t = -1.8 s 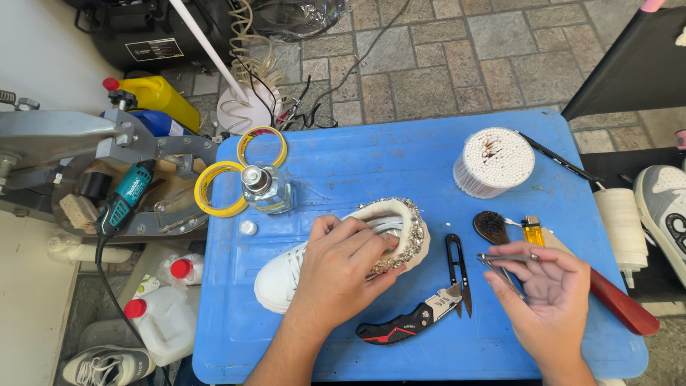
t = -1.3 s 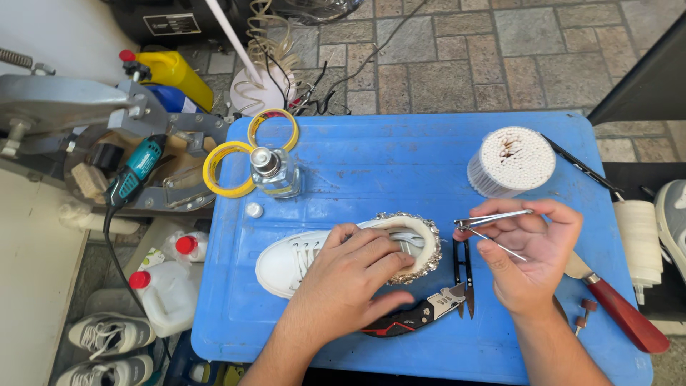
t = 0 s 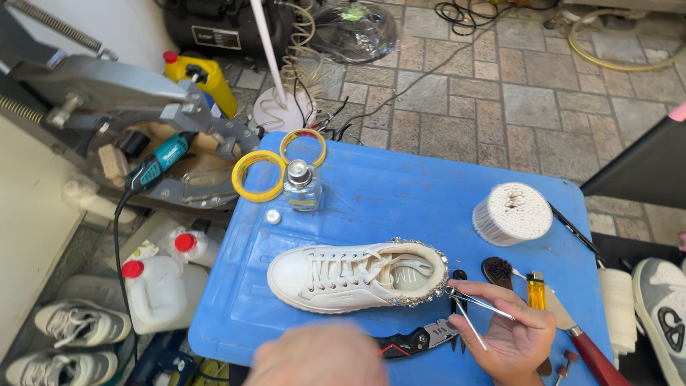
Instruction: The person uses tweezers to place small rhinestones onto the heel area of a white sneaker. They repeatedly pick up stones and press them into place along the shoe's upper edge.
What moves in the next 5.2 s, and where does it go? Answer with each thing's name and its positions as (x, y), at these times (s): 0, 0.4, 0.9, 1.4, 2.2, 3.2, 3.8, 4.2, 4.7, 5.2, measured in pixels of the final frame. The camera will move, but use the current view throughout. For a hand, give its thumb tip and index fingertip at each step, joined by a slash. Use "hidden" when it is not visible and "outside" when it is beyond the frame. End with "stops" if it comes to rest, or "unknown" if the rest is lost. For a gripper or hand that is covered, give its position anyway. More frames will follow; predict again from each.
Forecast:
white sneaker with rhinestone heel: (356, 276) (340, 276) (335, 273) stops
metal nail clipper: (472, 305) (453, 296) (450, 291) (449, 288) (456, 289) (445, 298) (442, 290) (449, 287) (451, 293) (447, 298)
left hand: (395, 360)/(395, 330) (417, 293)/(409, 267) (415, 284)/(405, 265) (414, 280)/(406, 261) stops
right hand: (451, 321)/(501, 291) (435, 315)/(475, 279) (427, 309)/(472, 279) (430, 306)/(470, 277) (444, 305)/(480, 271) (425, 309)/(450, 291) (423, 299)/(445, 269) (432, 308)/(465, 259) (437, 310)/(470, 283) (428, 301)/(465, 287)

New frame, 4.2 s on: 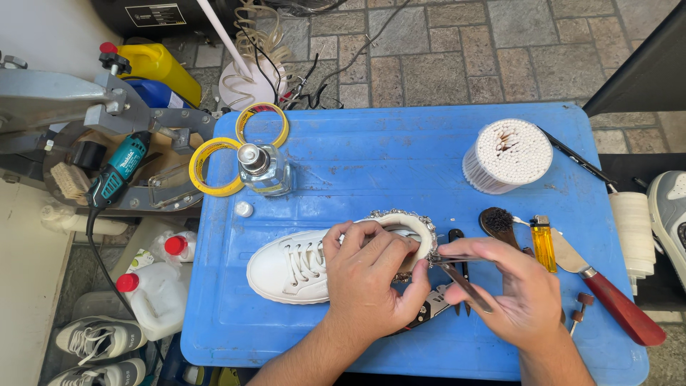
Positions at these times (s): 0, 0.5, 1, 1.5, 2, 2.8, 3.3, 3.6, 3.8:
metal nail clipper: (459, 270) (460, 277) (457, 281) (454, 284) stops
right hand: (441, 292)/(476, 242) (446, 294)/(481, 266) (436, 286)/(476, 270) (434, 283)/(474, 275) (436, 287)/(479, 271) (435, 282)/(476, 270) (432, 284)/(474, 274) (434, 283)/(466, 273) (432, 282)/(465, 280)

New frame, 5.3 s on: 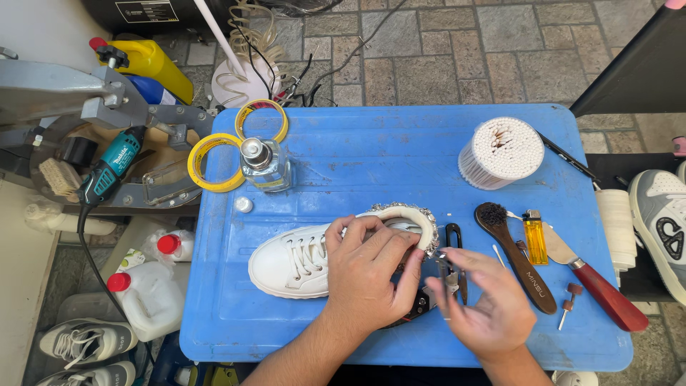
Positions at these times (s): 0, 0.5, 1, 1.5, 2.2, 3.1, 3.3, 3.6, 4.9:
white sneaker with rhinestone heel: (341, 254) (339, 257) (337, 247) stops
metal nail clipper: (446, 279) (515, 275) (491, 300) stops
tiny rhinestone: hidden (451, 216) (451, 216) hidden hidden hidden (452, 236) (442, 235) (434, 236)
left hand: (418, 255)/(413, 240) (429, 265)/(411, 238) (419, 260)/(407, 219) (419, 261)/(407, 222) (421, 261)/(408, 222) stops
right hand: (429, 279)/(477, 266) (487, 285)/(525, 247) (488, 270)/(491, 262) (449, 219)/(452, 215) (453, 209)/(455, 201) (458, 224)/(466, 218) (455, 237)/(465, 230) (443, 240)/(453, 231) (445, 242)/(444, 236)

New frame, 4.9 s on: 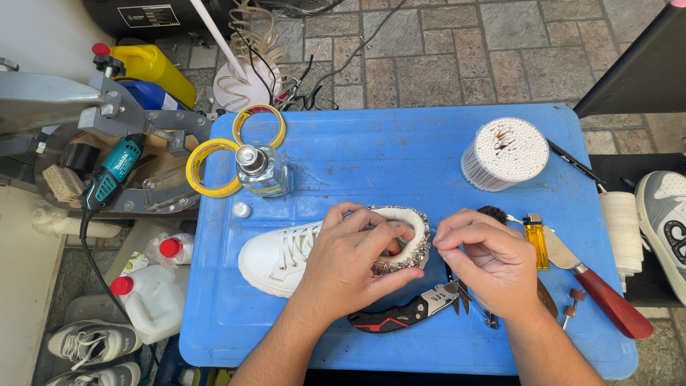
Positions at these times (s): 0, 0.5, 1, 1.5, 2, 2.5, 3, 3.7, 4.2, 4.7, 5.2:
tiny rhinestone: (434, 246) (428, 246) (427, 248) (422, 252) (418, 252) (423, 258) (421, 255) hidden hidden hidden hidden
left hand: (420, 277)/(406, 233) (420, 277)/(406, 234) (419, 278)/(405, 235) (417, 280)/(405, 237) (413, 281)/(402, 237) (415, 282)/(405, 239) (414, 281)/(402, 238) (414, 280)/(403, 240) (417, 278)/(404, 239) (412, 266)/(402, 243) (416, 252)/(406, 242)
right hand: (445, 251)/(444, 245) (435, 254)/(448, 244) (432, 254)/(439, 246) (425, 256)/(433, 248) (423, 257)/(432, 245) (428, 265)/(450, 246) (427, 260)/(451, 251) (419, 280)/(428, 270) (399, 313)/(417, 279) (424, 275)/(442, 266) (436, 261)/(444, 248)

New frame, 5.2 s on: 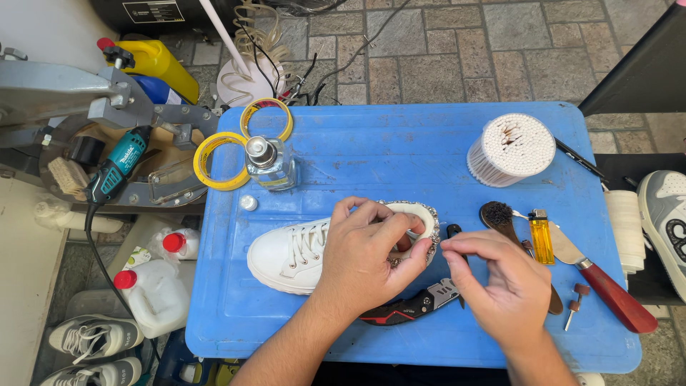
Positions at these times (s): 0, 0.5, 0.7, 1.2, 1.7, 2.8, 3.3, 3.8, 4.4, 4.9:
right hand: (446, 254)/(455, 240) (435, 248)/(440, 234) (436, 244)/(442, 233) (440, 256)/(446, 247) (438, 257)/(444, 245) (443, 246)/(453, 236) (446, 248)/(448, 234) (459, 259)/(461, 245) (434, 260)/(447, 247) (477, 251)/(477, 238)

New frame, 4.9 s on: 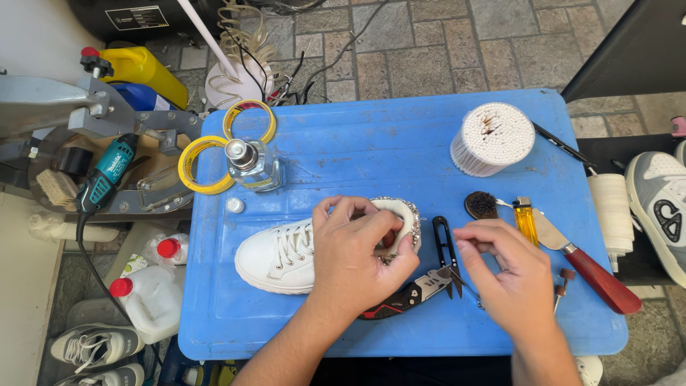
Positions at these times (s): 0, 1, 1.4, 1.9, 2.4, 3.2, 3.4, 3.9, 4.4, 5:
metal nail clipper: (479, 301) (458, 249) stops
right hand: (461, 243)/(461, 230) (433, 257)/(432, 239) (427, 250)/(426, 234) (425, 253)/(426, 241) stops

